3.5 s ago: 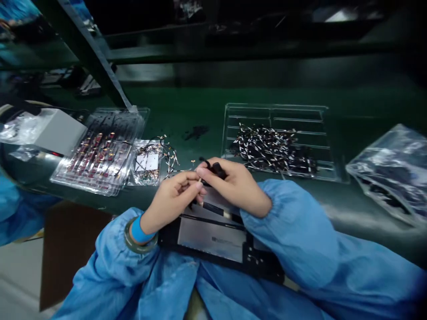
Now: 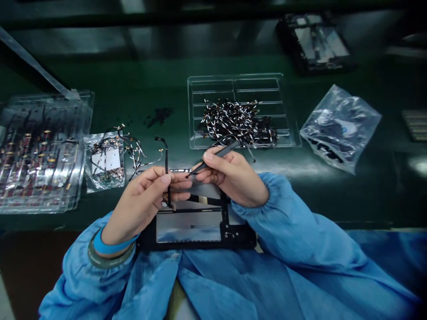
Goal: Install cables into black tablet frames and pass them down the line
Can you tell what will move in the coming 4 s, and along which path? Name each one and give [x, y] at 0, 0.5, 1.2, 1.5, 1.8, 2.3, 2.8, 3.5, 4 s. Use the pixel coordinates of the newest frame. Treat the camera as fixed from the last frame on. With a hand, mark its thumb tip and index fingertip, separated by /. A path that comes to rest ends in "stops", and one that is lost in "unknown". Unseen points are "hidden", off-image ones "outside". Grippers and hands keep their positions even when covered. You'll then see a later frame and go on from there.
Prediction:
black tweezers: [213, 157] [222, 152] [231, 148] [210, 158] [231, 177] hidden hidden hidden hidden
thin black flex cable: [166, 169] [154, 166] [160, 166] [182, 165] [187, 169] [192, 174] [194, 175] [201, 176] [201, 176]
left hand: [172, 175]/[176, 178] [162, 169]/[163, 172] [167, 173]/[167, 177] [185, 184]/[185, 184] [177, 183]/[179, 177] [183, 188]/[186, 185] [181, 190]/[192, 185] [179, 188]/[197, 179] [180, 187]/[196, 179]
right hand: [202, 155]/[203, 161] [200, 153]/[205, 156] [209, 147]/[206, 156] [181, 160]/[183, 161] [221, 162]/[214, 159] [206, 184]/[200, 178] [204, 185]/[199, 180] [219, 189]/[208, 181] [218, 188]/[209, 179]

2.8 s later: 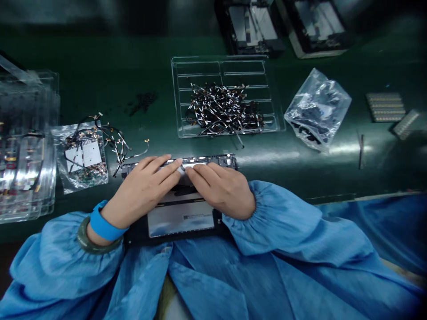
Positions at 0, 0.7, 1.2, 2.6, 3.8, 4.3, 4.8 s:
black tablet frame with screen: [181, 200] [181, 200] [181, 200] [125, 137] [138, 138] [155, 158] [172, 179]
black tweezers: hidden hidden hidden [260, 194] [239, 184] [236, 179] [229, 176]
matte black tablet back cover: hidden hidden hidden [201, 203] [206, 209] [206, 209] [187, 165]
left hand: [171, 182]/[182, 176] [169, 180]/[187, 170] [170, 179]/[186, 169] [195, 166]/[172, 191] [204, 171]/[200, 182] unknown
right hand: [195, 175]/[190, 170] [210, 178]/[199, 170] [209, 177]/[200, 169] [238, 198]/[224, 186] [199, 174]/[199, 186] [198, 174]/[200, 180] unknown

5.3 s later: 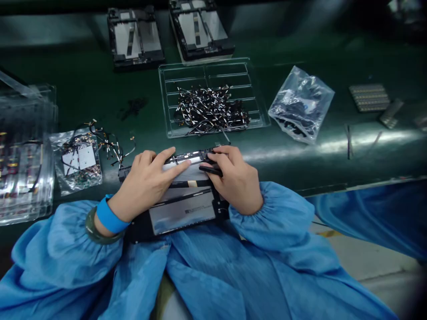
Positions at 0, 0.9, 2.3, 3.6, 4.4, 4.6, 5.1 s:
black tablet frame with screen: [179, 196] [183, 195] [46, 13] stops
black tablet frame with screen: [199, 29] [199, 29] hidden [147, 166] [174, 191] [174, 190] [178, 193]
black tweezers: [211, 170] [225, 160] hidden [322, 124] [320, 124] stops
left hand: [170, 176]/[188, 163] [158, 177]/[163, 160] [71, 157]/[73, 154] [94, 173]/[97, 169] [148, 172]/[144, 154] [146, 174]/[147, 157] [144, 170]/[150, 152]
right hand: [205, 165]/[205, 159] [216, 162]/[229, 152] unknown

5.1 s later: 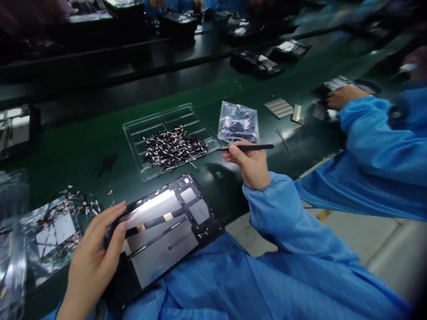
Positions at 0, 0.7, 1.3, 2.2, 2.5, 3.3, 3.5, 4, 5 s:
black tweezers: [247, 148] [155, 190] [155, 184] [149, 192] [151, 191] [151, 192] [152, 192] [163, 179] [164, 181]
left hand: [125, 225]/[128, 206] [154, 220]/[148, 219] [141, 219]/[140, 203] [139, 213]/[142, 225] [141, 217]/[144, 222] [143, 222]/[144, 222] [143, 222]/[144, 222] [94, 222]/[99, 227] [1, 267]/outside
right hand: [227, 147]/[230, 146] [144, 194]/[147, 197] [142, 191]/[148, 191] [138, 198]/[144, 200] [139, 197]/[145, 198] [139, 199]/[146, 200] [140, 199]/[147, 200] [145, 192]/[153, 190] [146, 192]/[155, 191]

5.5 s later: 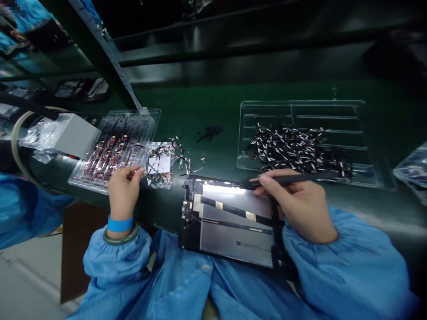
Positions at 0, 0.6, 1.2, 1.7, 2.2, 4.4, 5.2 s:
black tweezers: [286, 179] [257, 212] [289, 216] [229, 222] [292, 196] hidden hidden
thin black flex cable: [135, 167] [220, 179] [211, 176] [226, 183] [230, 185] [239, 188] [250, 190]
left hand: [141, 169]/[139, 169] [226, 192]/[221, 211] [214, 187]/[221, 197] [224, 200]/[231, 203] [238, 202]/[243, 203] [175, 187]/[179, 177] [225, 196]/[243, 191]
right hand: [258, 176]/[258, 179] [235, 198]/[226, 195] [260, 195]/[253, 198] [241, 201]/[234, 203] [249, 190]/[244, 182] [252, 200]/[243, 189] [273, 208]/[259, 197]

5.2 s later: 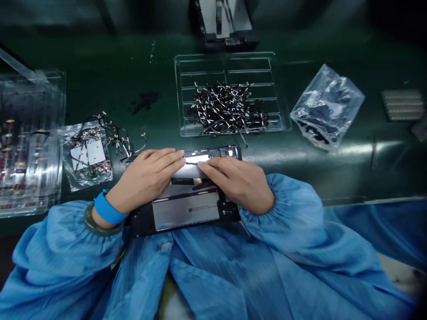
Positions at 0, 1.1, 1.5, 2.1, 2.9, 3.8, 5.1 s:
black tablet frame with screen: [184, 191] [184, 191] [187, 191] [184, 194] [184, 194] [110, 141] [218, 172]
black tweezers: hidden hidden [250, 183] [214, 162] [213, 157] [269, 194] [303, 182]
thin black flex cable: [192, 160] [194, 160] [198, 158] [197, 157] [197, 157] hidden [216, 134]
matte black tablet back cover: hidden hidden hidden hidden hidden [199, 200] [125, 203]
left hand: [171, 173]/[187, 163] [170, 173]/[185, 162] [179, 163]/[176, 150] [175, 166]/[195, 161] [171, 164]/[194, 160] [181, 156]/[172, 184] [125, 142]/[122, 132]
right hand: [211, 171]/[200, 164] [210, 169]/[201, 163] [244, 177]/[241, 170] [213, 162]/[213, 161] [212, 160]/[213, 158] [249, 205]/[240, 192] [270, 175]/[256, 159]

